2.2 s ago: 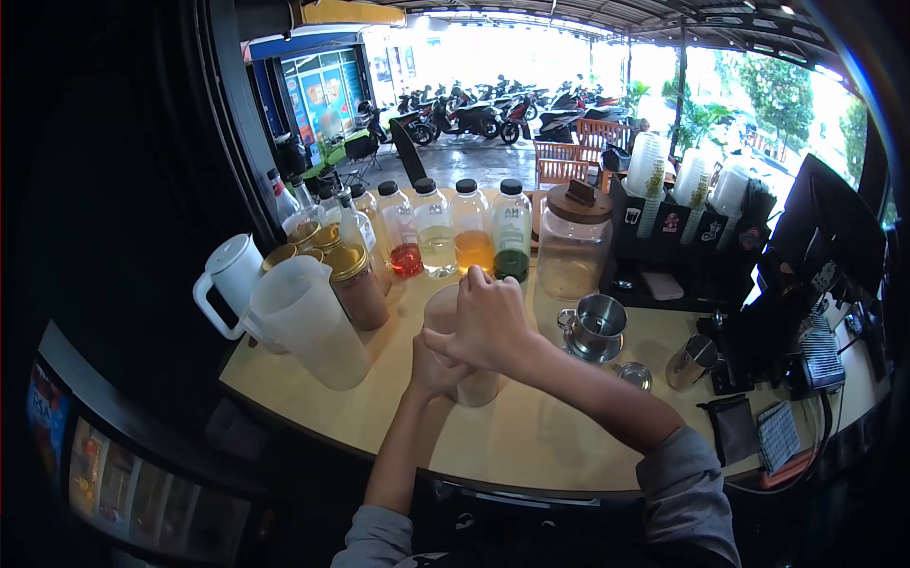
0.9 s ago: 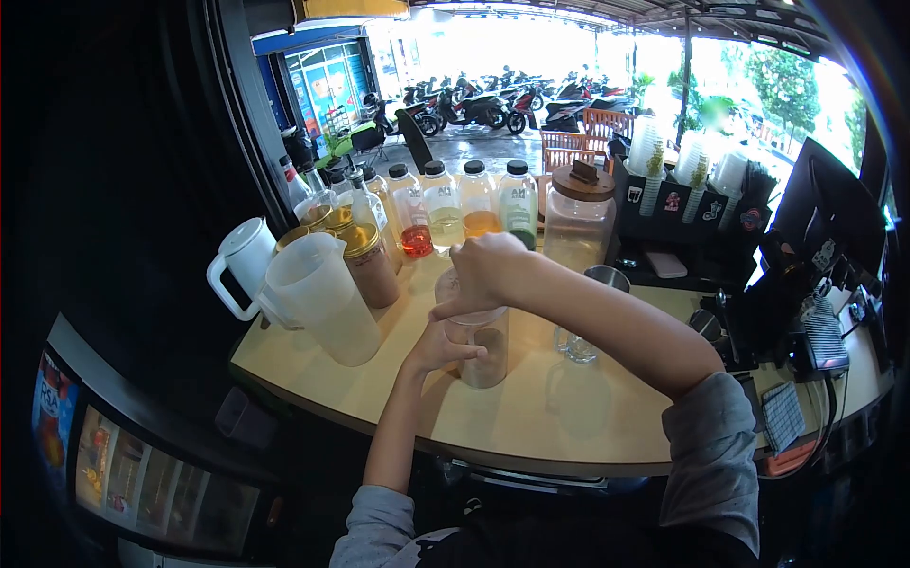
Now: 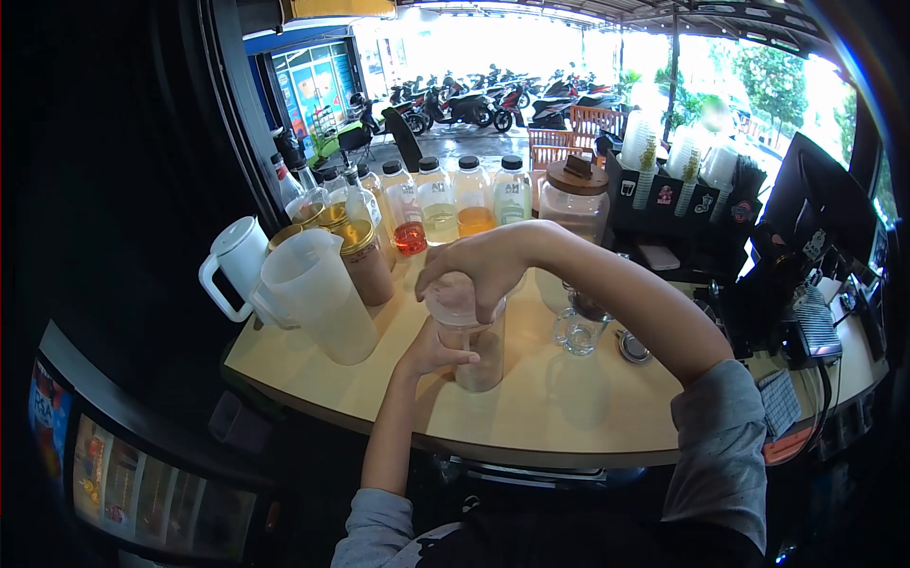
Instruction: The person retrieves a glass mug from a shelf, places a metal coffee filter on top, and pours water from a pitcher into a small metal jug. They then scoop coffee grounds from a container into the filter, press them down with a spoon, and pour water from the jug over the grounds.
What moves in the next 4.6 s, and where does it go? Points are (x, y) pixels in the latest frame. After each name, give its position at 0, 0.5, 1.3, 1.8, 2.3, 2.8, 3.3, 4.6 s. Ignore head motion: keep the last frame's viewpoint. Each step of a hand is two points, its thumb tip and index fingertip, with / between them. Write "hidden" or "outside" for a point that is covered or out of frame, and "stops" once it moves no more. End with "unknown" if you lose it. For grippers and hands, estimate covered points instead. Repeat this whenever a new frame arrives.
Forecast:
clear plastic coffee jar: (475, 348) (404, 341) (472, 329) (466, 331) (460, 331) (475, 315) (484, 302) (483, 321)
translucent round jar lid: (461, 300) (490, 311) hidden hidden hidden (512, 342) stops
white plastic spoon: hidden (400, 347) hidden hidden hidden (496, 323) (516, 314) (500, 324)
left hand: (479, 361)/(476, 302) (443, 363)/(383, 314) (504, 355)/(461, 301) (488, 360)/(467, 298) (482, 358)/(459, 299) (489, 346)/(445, 293) (502, 335)/(451, 284) (511, 346)/(466, 294)
right hand: (480, 319)/(424, 285) (480, 339)/(480, 287) (480, 349)/(476, 347) (485, 349)/(471, 341) (489, 336)/(478, 332) (533, 306)/(522, 304) (556, 300)/(545, 296) (530, 324)/(524, 319)

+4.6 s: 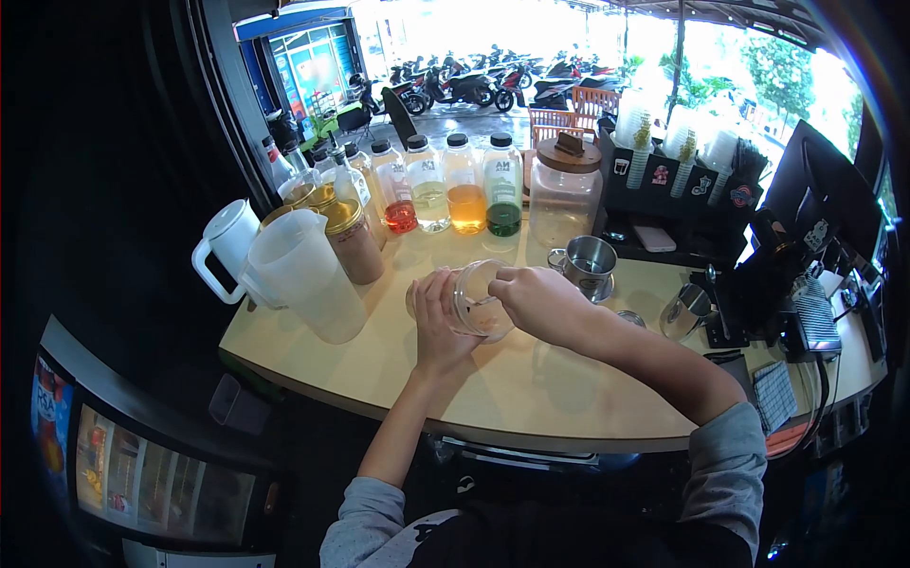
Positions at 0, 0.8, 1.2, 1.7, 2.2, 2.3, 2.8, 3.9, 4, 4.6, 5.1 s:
white plastic spoon: (481, 302) (488, 301) (492, 284) (491, 296) (492, 292) (491, 285) (526, 250) (511, 215) (513, 215) (516, 222) (519, 226)
left hand: (494, 326)/(447, 272) (488, 322)/(436, 271) (478, 318)/(423, 268) (478, 313)/(420, 267) (480, 314)/(420, 269) (480, 316)/(421, 269) (490, 303)/(432, 264) (471, 265)/(413, 216) (462, 242)/(405, 192) (446, 222)/(448, 223) (447, 220)/(468, 181)
right hand: (511, 303)/(505, 298) (526, 291)/(517, 289) (538, 274)/(531, 274) (536, 282)/(529, 280) (546, 273)/(538, 275) (551, 265)/(543, 267) (595, 239)/(585, 237) (569, 203)/(560, 203) (571, 204)/(563, 204) (570, 212)/(562, 213) (575, 215)/(566, 216)

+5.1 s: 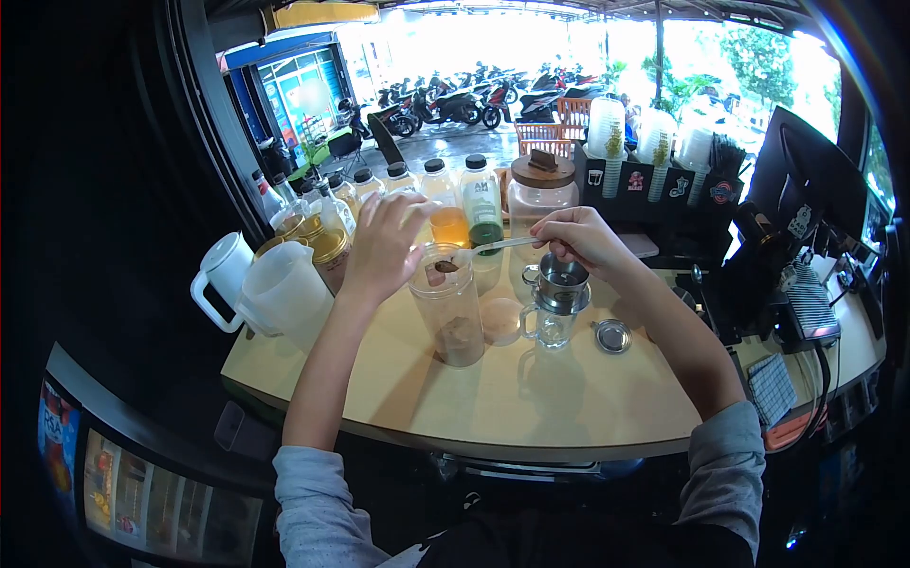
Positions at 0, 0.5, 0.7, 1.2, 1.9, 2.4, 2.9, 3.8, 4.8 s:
white plastic spoon: (488, 247) (489, 244) (516, 231) (610, 246) (606, 255) (606, 258) (604, 261) (600, 259) (454, 274)
left hand: (420, 246)/(435, 209) (422, 244)/(418, 204) (444, 233)/(438, 204) (558, 295)/(532, 250) (568, 304)/(535, 251) unknown
right hand: (541, 231)/(534, 233) (547, 229)/(540, 231) (575, 222)/(567, 223) (658, 241)/(652, 241) (653, 252)/(647, 252) (653, 257)/(646, 254) (649, 261)/(643, 258) (647, 257)/(640, 254) (471, 256)/(464, 249)

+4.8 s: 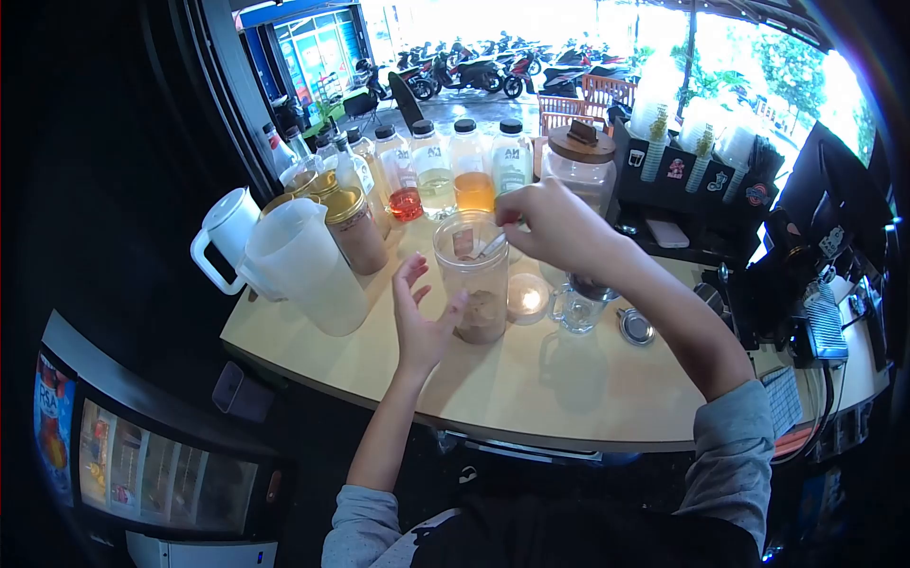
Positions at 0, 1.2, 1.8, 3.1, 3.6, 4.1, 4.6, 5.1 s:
glass mug: (576, 312) (584, 315) (616, 340) stops
metal coffee filter: (591, 287) (595, 267) (618, 297) (638, 302) stops
small metal jug: hidden (704, 310) (703, 314) (715, 257) (711, 258) (709, 254) stops
left hand: (460, 293)/(418, 259) (598, 315)/(563, 252) (630, 341)/(608, 279) (596, 254)/(602, 255) (571, 252)/(570, 251) (607, 280)/(609, 270) stops
right hand: (512, 228)/(504, 219) (725, 304)/(728, 300) (718, 321)/(716, 328) (739, 239)/(738, 257) (732, 236)/(732, 254) (722, 233)/(731, 248) (713, 233)/(724, 241) (711, 233)/(725, 241)

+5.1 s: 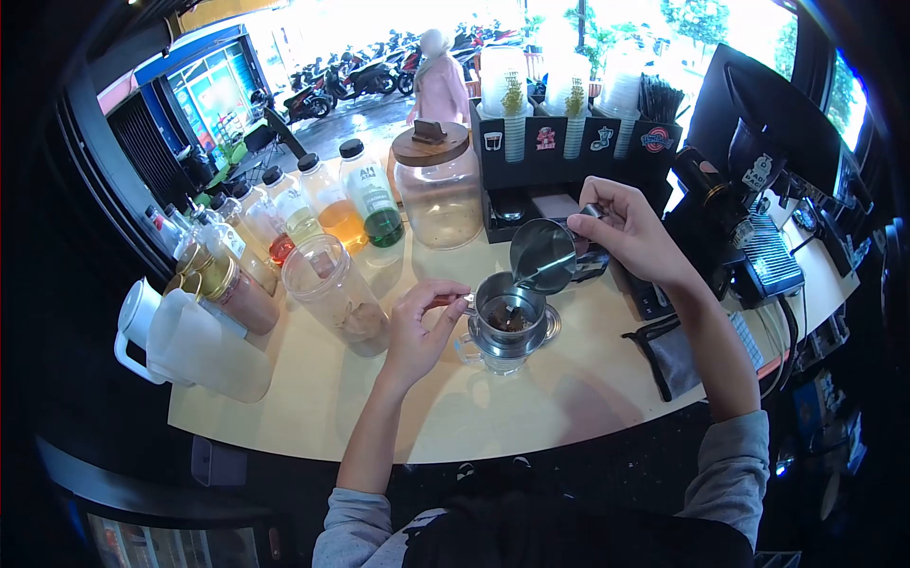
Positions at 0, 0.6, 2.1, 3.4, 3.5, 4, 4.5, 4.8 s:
small metal jug: (555, 254) (560, 257) (575, 257) (572, 262) (571, 262) (568, 258) (585, 256) (582, 285)
left hand: (461, 301)/(464, 291) (462, 301)/(464, 290) (457, 312)/(456, 291) (455, 318)/(454, 295) (455, 318)/(454, 295) (452, 319)/(453, 295) (453, 323)/(444, 290) (448, 326)/(439, 292)
right hand: (570, 220)/(594, 224) (572, 219)/(595, 223) (581, 214)/(602, 220) (578, 220)/(602, 225) (577, 219)/(601, 225) (577, 216)/(601, 223) (611, 215)/(623, 232) (607, 256)/(613, 270)

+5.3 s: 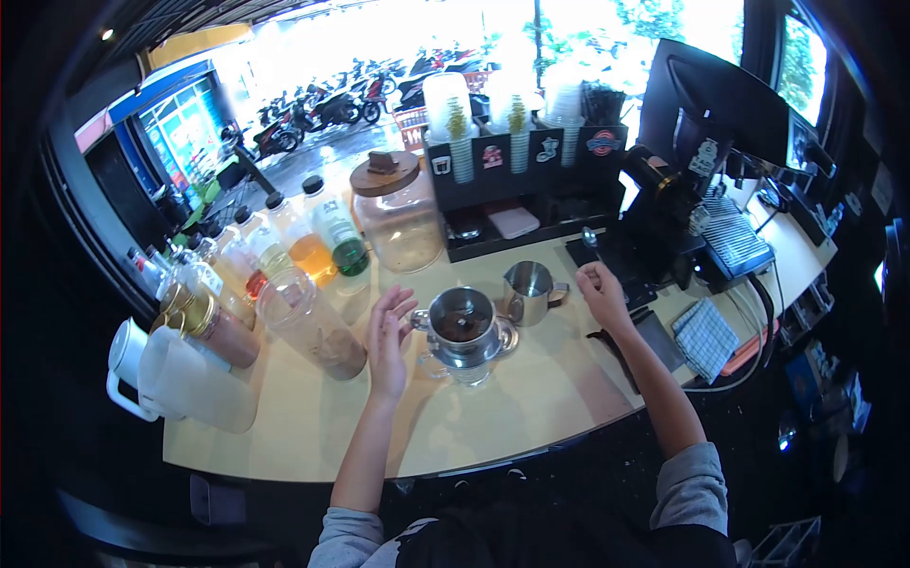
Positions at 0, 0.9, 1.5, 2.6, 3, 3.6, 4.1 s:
long metal spoon: (593, 247) (601, 248) (471, 290) (466, 297) (471, 301) (480, 298) (485, 288)
left hand: (390, 310)/(397, 287) (394, 301)/(405, 286) (418, 312)/(427, 309) stops
right hand: (577, 276)/(581, 280) (635, 242)/(636, 246) (502, 292)/(505, 286) (483, 310)/(480, 297) (486, 319)/(480, 301) (495, 313)/(489, 304) (495, 304)/(489, 297)

